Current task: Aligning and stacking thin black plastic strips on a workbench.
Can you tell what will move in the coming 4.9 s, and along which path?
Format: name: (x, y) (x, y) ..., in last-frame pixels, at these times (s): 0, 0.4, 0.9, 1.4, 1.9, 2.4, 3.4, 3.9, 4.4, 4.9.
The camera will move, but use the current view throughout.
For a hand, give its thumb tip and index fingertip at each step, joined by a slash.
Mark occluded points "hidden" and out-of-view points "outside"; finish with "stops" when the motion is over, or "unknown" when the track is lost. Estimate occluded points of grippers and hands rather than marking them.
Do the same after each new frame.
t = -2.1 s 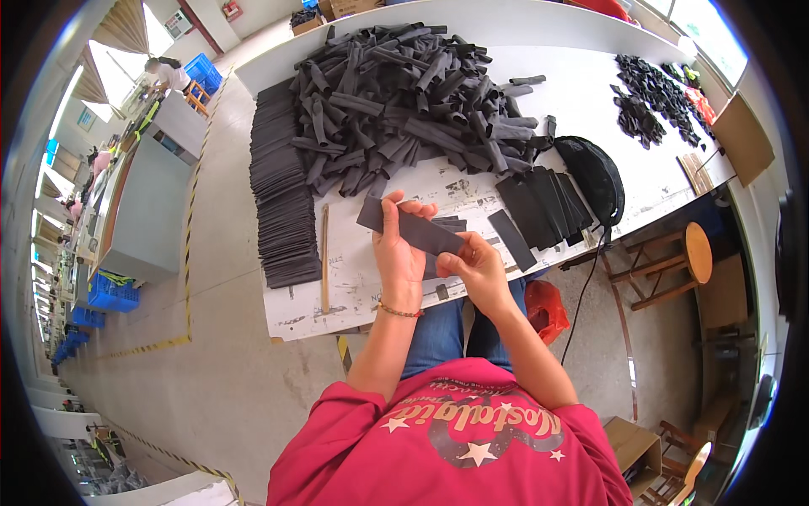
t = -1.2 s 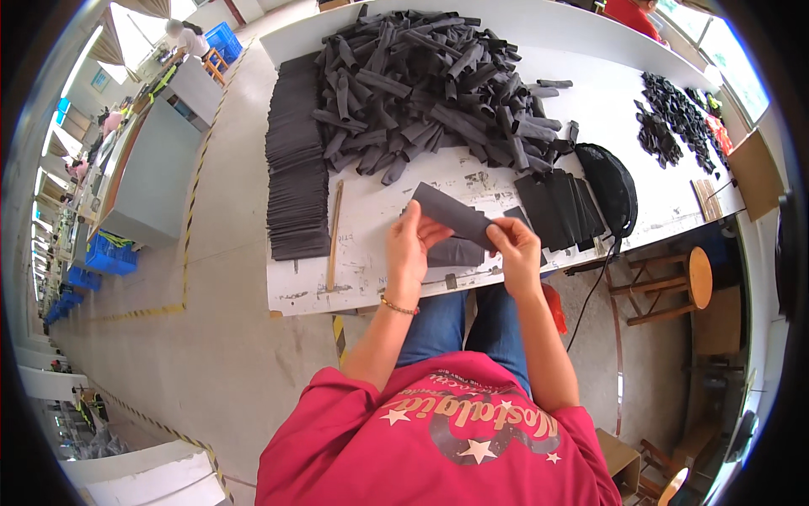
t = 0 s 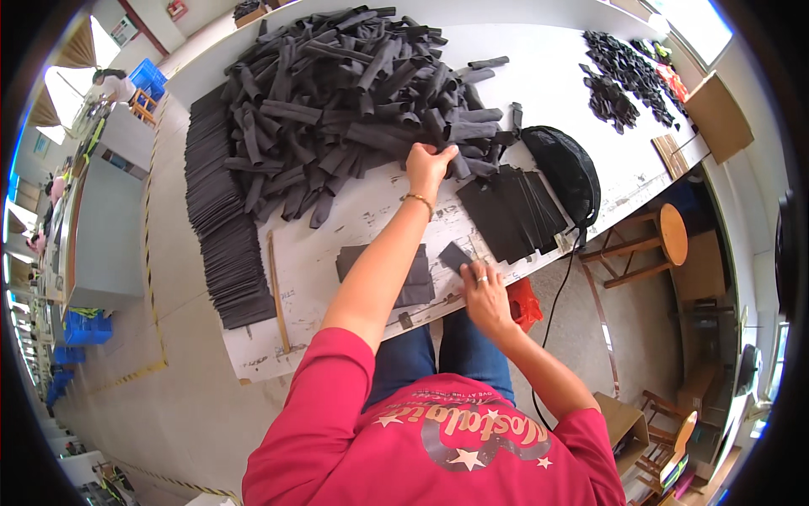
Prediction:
dark grey fabric sleeve: (445, 143) (422, 162) (395, 202) (388, 215) (393, 225) (368, 234) (375, 238) (382, 246) (379, 244) (372, 247)
thin black plastic strip: (460, 262) (473, 290) (455, 286) (455, 291) (454, 288) (420, 306) (425, 307) hidden hidden hidden
left hand: (454, 149)/(441, 154) (429, 176)/(434, 173) (400, 222)/(414, 214) (392, 224)/(403, 217) (405, 238)/(410, 219) (400, 237)/(418, 233) (364, 237)/(382, 217) unknown
right hand: (463, 290)/(472, 265) (490, 298)/(480, 287) (451, 284)/(460, 269) (458, 280)/(458, 258) (453, 272)/(455, 249) (430, 287)/(436, 271) (439, 289)/(443, 284) (434, 283)/(437, 279) (427, 281)/(431, 274) (428, 260)/(424, 264)

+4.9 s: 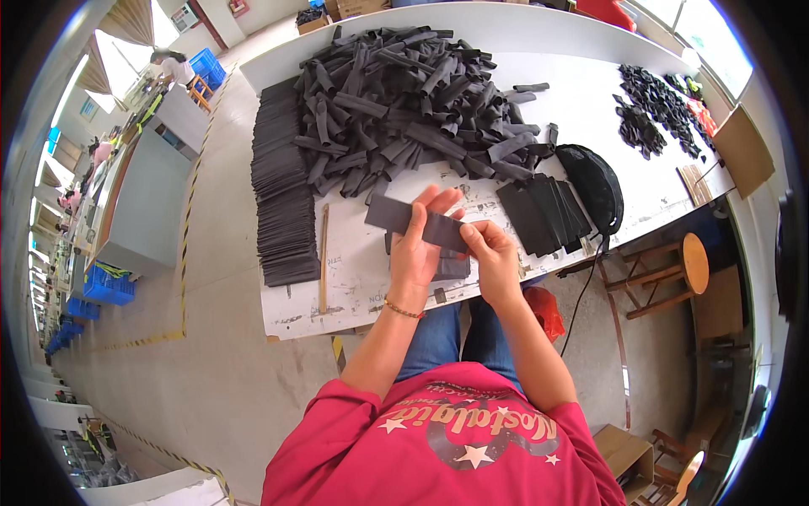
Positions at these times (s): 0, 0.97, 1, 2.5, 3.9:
dark grey fabric sleeve: (418, 224) (429, 230) (432, 227) (430, 239) hidden
dark grey fabric sleeve: (434, 140) (434, 140) (434, 140) (435, 147) (433, 207)
thin black plastic strip: hidden hidden hidden (505, 267) (478, 229)
left hand: (410, 202)/(431, 191) (402, 225)/(405, 227) (398, 224)/(401, 225) (437, 154)/(433, 154) (435, 196)/(441, 194)
right hand: (468, 229)/(464, 234) (468, 239)/(467, 238) (469, 236)/(467, 236) (514, 296)/(510, 273) (486, 241)/(487, 226)

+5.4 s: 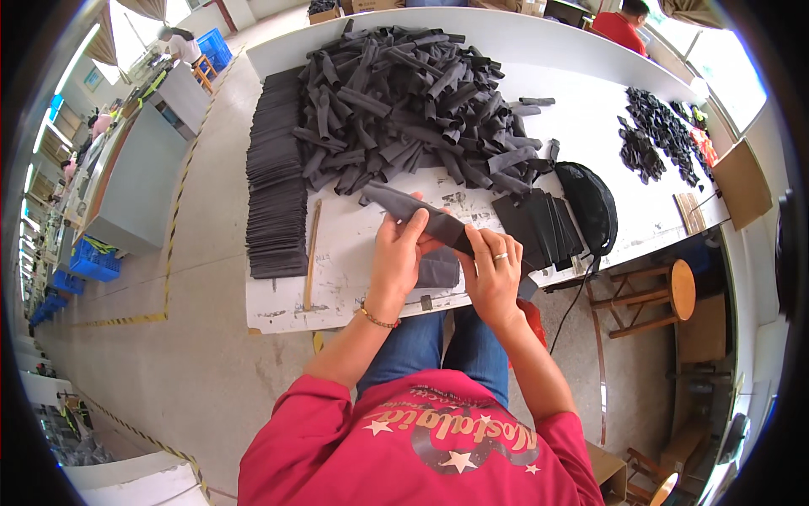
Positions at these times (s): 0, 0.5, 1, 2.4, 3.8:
dark grey fabric sleeve: (412, 213) (402, 225) (405, 226) (410, 235) (379, 219)
thin black plastic strip: (461, 240) (447, 250) (448, 254) hidden hidden
left hand: (425, 211)/(425, 197) (428, 222)/(444, 216) (430, 227)/(449, 222) (421, 223)/(442, 215) (375, 202)/(396, 190)
right hand: (461, 253)/(468, 228) (446, 262)/(452, 247) (452, 273)/(456, 261) (450, 266)/(454, 257) (474, 269)/(480, 249)

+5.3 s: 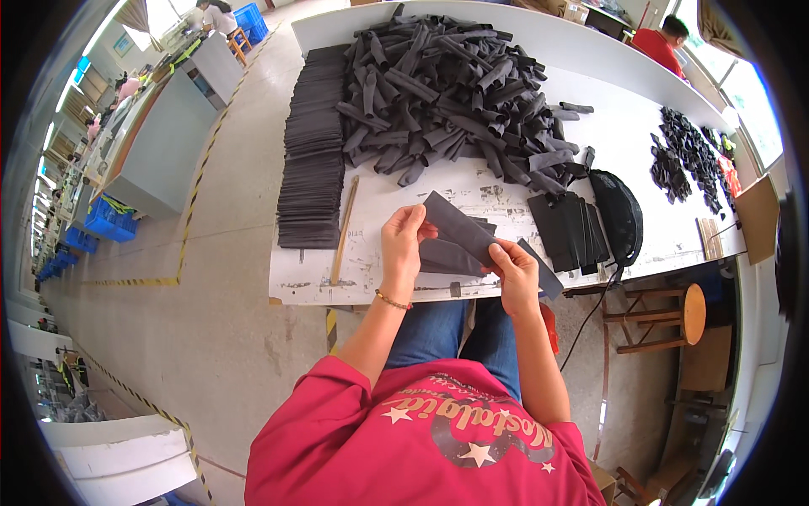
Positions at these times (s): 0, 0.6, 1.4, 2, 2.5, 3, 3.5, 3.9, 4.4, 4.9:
dark grey fabric sleeve: hidden hidden hidden hidden (477, 157) (470, 171) (455, 184) (476, 199) (459, 201) (467, 209)
thin black plastic strip: (542, 271) (542, 271) (542, 271) (542, 271) (535, 269) (544, 223) (538, 225) (516, 230) (540, 238) (522, 238)
thin black plastic strip: hidden hidden hidden hidden (527, 271) (547, 260) stops
left hand: (420, 205)/(426, 210) (459, 231)/(466, 243) (431, 214)/(433, 217) (430, 210)/(422, 205) (486, 160)/(482, 165) (468, 171)/(474, 173) (463, 186)/(466, 183) (488, 216)/(493, 210) (469, 201)/(475, 198) (472, 207)/(482, 201)
right hand: (495, 245)/(488, 239) (493, 243)/(487, 237) (492, 240)/(489, 236) (502, 245)/(513, 238) (514, 307)/(518, 283) (540, 231)/(555, 224) (535, 235)/(536, 226) (507, 245)/(508, 229) (531, 256)/(537, 231) (524, 259)/(517, 237)

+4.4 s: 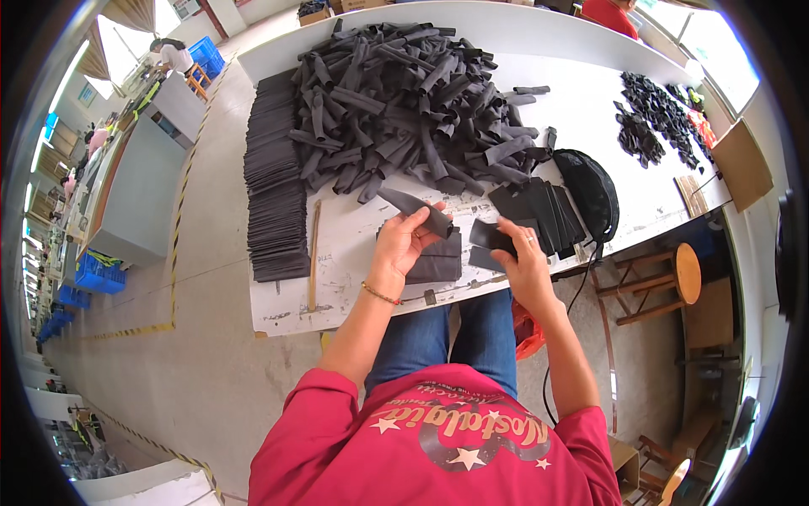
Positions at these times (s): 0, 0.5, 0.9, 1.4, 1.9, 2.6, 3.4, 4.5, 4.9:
dark grey fabric sleeve: (416, 210) (425, 217) (424, 216) (409, 222) (409, 228) (418, 228) (413, 228) stops
thin black plastic strip: (494, 238) (474, 243) (468, 237) (443, 260) (443, 258) hidden hidden hidden hidden
left hand: (426, 209)/(431, 204) (429, 214)/(439, 206) (435, 219)/(444, 201) (444, 223)/(458, 220) (440, 222)/(456, 218) (421, 214)/(440, 205) (420, 216)/(437, 209) (415, 210)/(433, 200) (407, 205)/(428, 198)
right hand: (497, 253)/(499, 227) (489, 257)/(477, 237) (477, 253)/(473, 225) (453, 268)/(457, 247) (459, 269)/(463, 253) (461, 258)/(466, 253) (454, 257)/(457, 252) (460, 238)/(455, 243) (446, 253)/(451, 247)

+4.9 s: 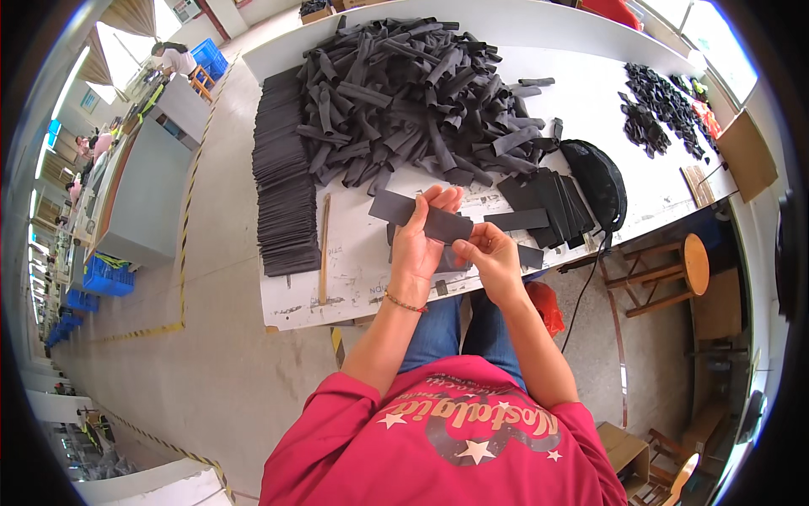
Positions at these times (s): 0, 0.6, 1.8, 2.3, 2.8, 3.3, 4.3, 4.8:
dark grey fabric sleeve: (421, 218) (440, 226) (436, 237) (436, 237) hidden hidden hidden hidden
dark grey fabric sleeve: hidden hidden (432, 148) (420, 154) (438, 194) (430, 198) (410, 213) (415, 214)
thin black plastic strip: (523, 256) hidden (506, 256) (521, 221) (468, 226) (473, 228) (458, 237) (462, 237)
left hand: (417, 195)/(438, 188) (407, 213)/(416, 216) (430, 149)/(419, 154) (427, 161)/(431, 160) (438, 195)/(448, 188) (433, 190)/(442, 191) (445, 204)/(459, 197) (447, 207)/(463, 201)
right hand: (456, 242)/(461, 237) (484, 240)/(478, 234) (501, 287)/(505, 258) (526, 234)/(530, 220) (467, 243)/(474, 212) (483, 242)/(482, 225) (458, 246)/(468, 223) (470, 253)/(472, 240)

